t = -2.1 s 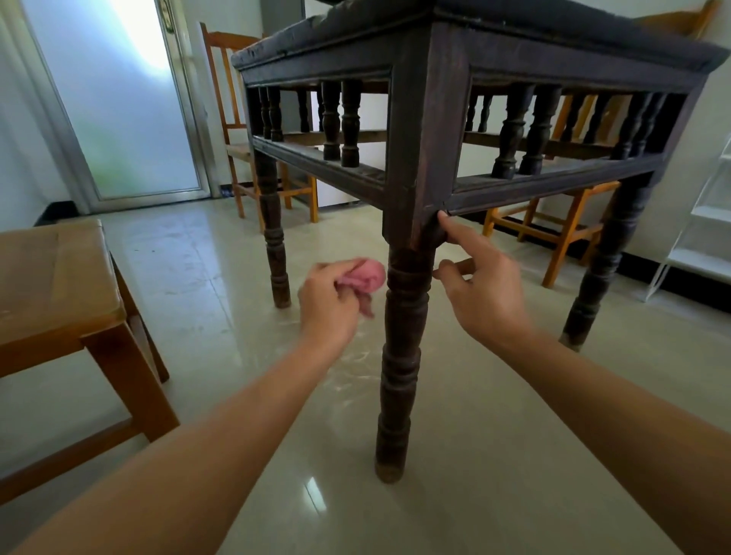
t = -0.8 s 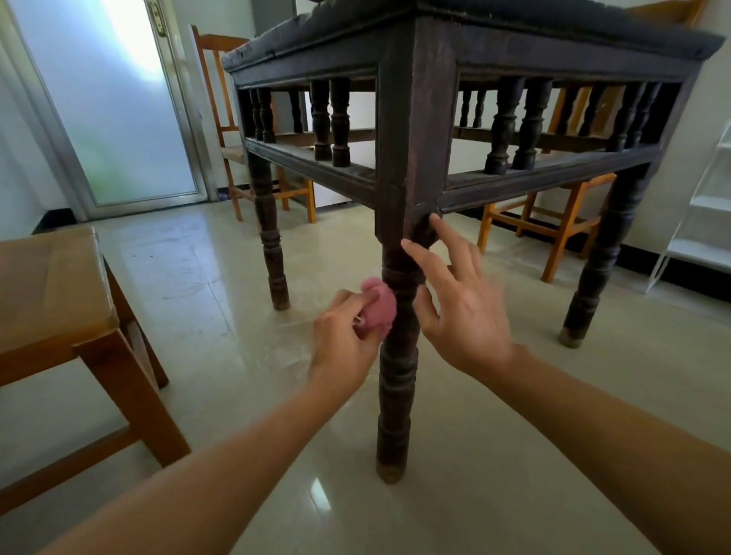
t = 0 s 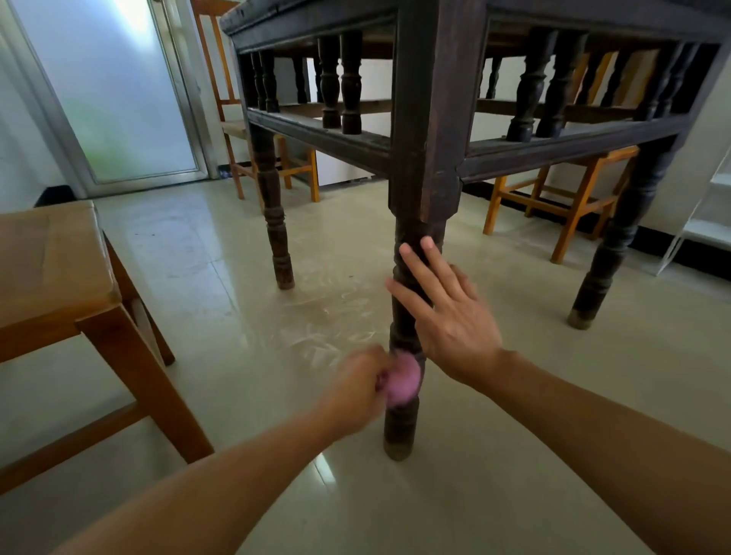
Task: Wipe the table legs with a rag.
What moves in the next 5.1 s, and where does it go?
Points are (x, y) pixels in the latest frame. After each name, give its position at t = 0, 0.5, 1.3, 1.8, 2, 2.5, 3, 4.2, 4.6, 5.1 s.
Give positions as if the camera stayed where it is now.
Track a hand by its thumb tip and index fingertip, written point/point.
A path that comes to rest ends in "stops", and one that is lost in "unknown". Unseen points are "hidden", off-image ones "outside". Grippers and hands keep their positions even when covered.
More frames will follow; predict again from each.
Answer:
pink rag: (401, 379) (389, 410) (387, 441) (363, 402) (385, 460) (369, 445) (388, 460) (112, 125) outside outside
left hand: (393, 380)/(403, 362) (386, 413)/(389, 392) (379, 447)/(387, 430) (366, 412)/(364, 394) (370, 476)/(381, 455) (363, 457)/(363, 439) (381, 453)/(379, 451) (24, 180)/(89, 122) outside outside
right hand: (416, 321)/(392, 274) (411, 345)/(388, 308) (397, 333)/(399, 327) (412, 380)/(394, 360) (395, 375)/(393, 363) (390, 370)/(395, 364) (391, 371)/(395, 366) (44, 32)/(161, 153) outside outside

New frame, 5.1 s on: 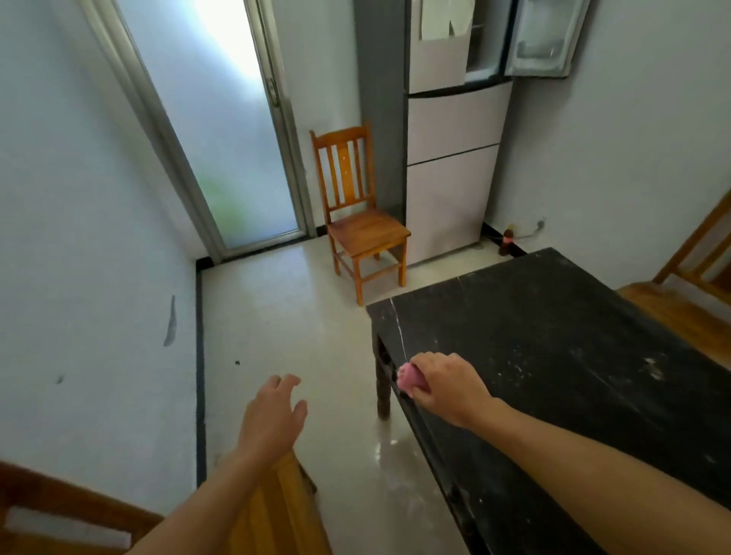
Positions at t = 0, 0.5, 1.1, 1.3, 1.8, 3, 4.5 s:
pink rag: (410, 379) (308, 255) (242, 225) (254, 209) (312, 167) (321, 316) (368, 353)
left hand: (305, 395)/(300, 374) (219, 291)/(210, 280) (189, 245)/(182, 236) (203, 214)/(198, 206) (268, 156)/(269, 152) (339, 281)/(350, 289) (390, 339)/(393, 334)
right hand: (402, 378)/(413, 375) (302, 254)/(309, 254) (237, 223)/(245, 224) (250, 206)/(257, 209) (308, 166)/(314, 168) (322, 312)/(323, 319) (369, 351)/(369, 351)

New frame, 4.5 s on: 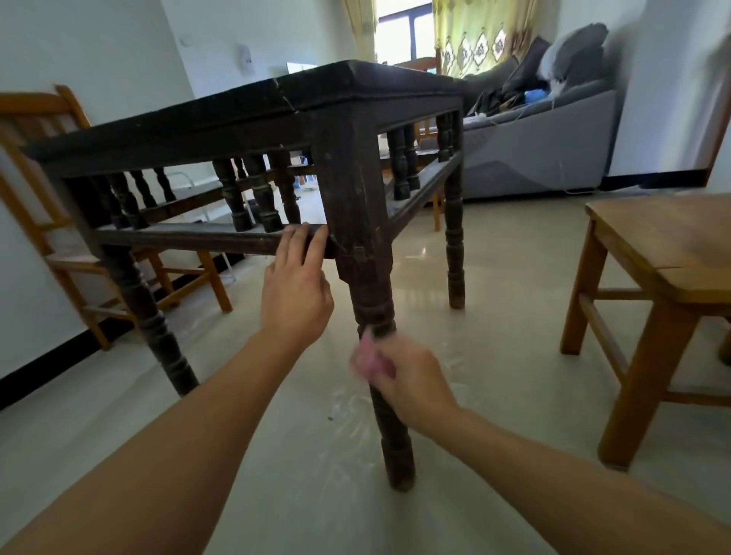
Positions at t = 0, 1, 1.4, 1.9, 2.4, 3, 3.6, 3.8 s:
pink rag: (370, 358) (424, 354) (406, 418) (415, 411) (426, 413) (438, 390) (412, 458) (441, 455)
left hand: (320, 271)/(318, 224) (358, 318)/(350, 275) (367, 334)/(365, 295) (376, 351)/(385, 315) (379, 364)/(388, 327) (378, 415)/(398, 377) (389, 414)/(398, 377) (390, 419)/(397, 377)
right hand: (361, 362)/(363, 361) (412, 349)/(415, 340) (391, 417)/(397, 417) (402, 407)/(410, 419) (415, 407)/(421, 423) (430, 375)/(434, 384) (403, 443)/(402, 462) (435, 449)/(440, 458)

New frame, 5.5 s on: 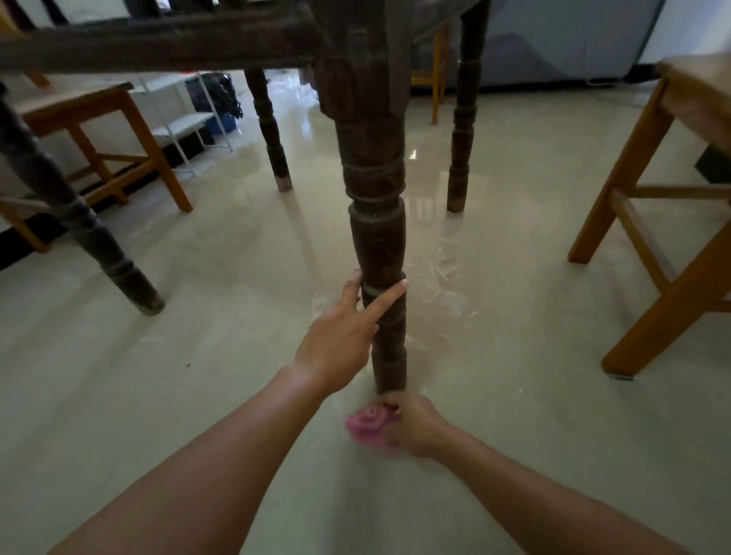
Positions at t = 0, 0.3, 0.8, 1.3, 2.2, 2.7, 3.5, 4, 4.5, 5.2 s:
pink rag: (371, 425) (380, 342) (325, 240) (276, 150) (347, 225) (381, 363) (352, 362) (335, 320) (374, 392) (360, 368)
left hand: (374, 323)/(402, 276) (351, 300)/(347, 259) (329, 242)/(321, 241) (292, 163)/(266, 136) (348, 240)/(352, 230) (371, 366)/(376, 355) (355, 357)/(353, 348) (349, 319)/(340, 307) (368, 397)/(374, 389) (362, 374)/(359, 364)
right hand: (373, 439)/(362, 421) (403, 351)/(393, 329) (371, 240)/(366, 222) (394, 190)/(402, 162) (398, 185)/(402, 139) (402, 233)/(371, 189) (378, 295)/(345, 262) (378, 297)/(353, 264) (387, 329)/(362, 305) (385, 341)/(375, 326)

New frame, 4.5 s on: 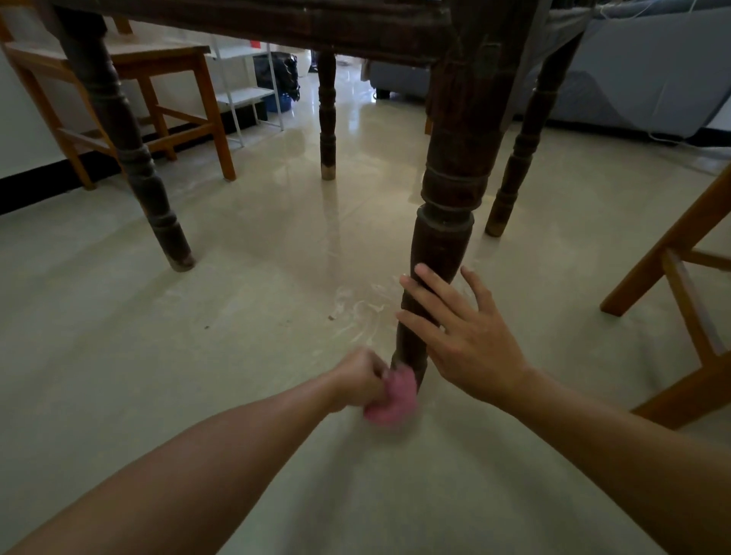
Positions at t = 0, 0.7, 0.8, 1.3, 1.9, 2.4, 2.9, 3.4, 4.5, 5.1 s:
pink rag: (393, 397) (379, 370) (396, 432) (397, 425) (348, 398) (72, 446) hidden hidden outside outside
left hand: (386, 400)/(394, 394) (379, 376)/(379, 365) (392, 429)/(397, 422) (387, 426)/(388, 421) (328, 404)/(343, 399) (31, 499)/(80, 433) unknown
right hand: (423, 338)/(403, 309) (414, 349)/(406, 333) (413, 348)/(406, 333) (407, 341)/(405, 334) (419, 357)/(413, 343) (32, 481)/(144, 369) unknown

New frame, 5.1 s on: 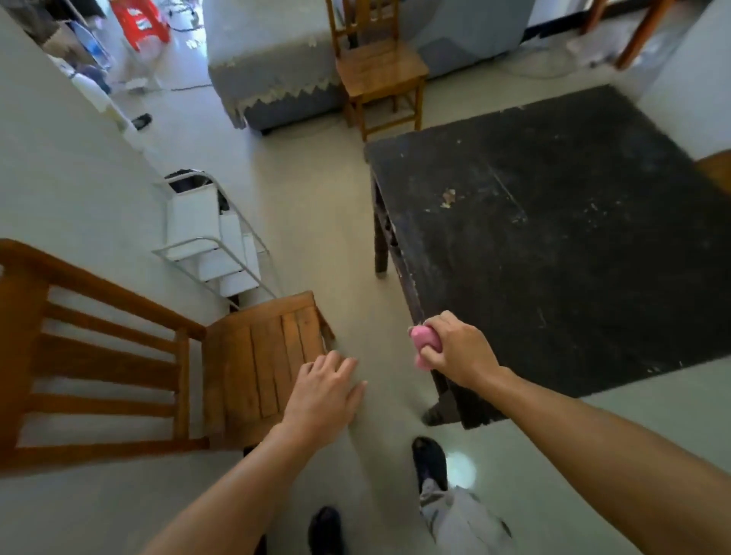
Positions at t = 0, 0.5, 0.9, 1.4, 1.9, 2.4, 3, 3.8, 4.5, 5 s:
pink rag: (425, 342) (485, 509) (486, 479) (448, 445) (451, 447) (482, 438) (445, 437) (468, 429) (436, 444) (437, 442)
left hand: (365, 377)/(360, 356) (402, 461)/(406, 436) (446, 427)/(442, 388) (448, 407)/(447, 385) (447, 407)/(447, 386) (445, 408)/(445, 387) (439, 417)/(441, 403) (439, 427)/(448, 419) (439, 425)/(452, 424) (440, 427)/(453, 423)
right hand: (418, 348)/(423, 335) (477, 513)/(486, 501) (482, 476)/(490, 468) (444, 438)/(449, 438) (446, 444)/(450, 436) (481, 435)/(488, 436) (442, 434)/(443, 435) (471, 428)/(476, 426) (439, 441)/(437, 440) (436, 442)/(436, 440)

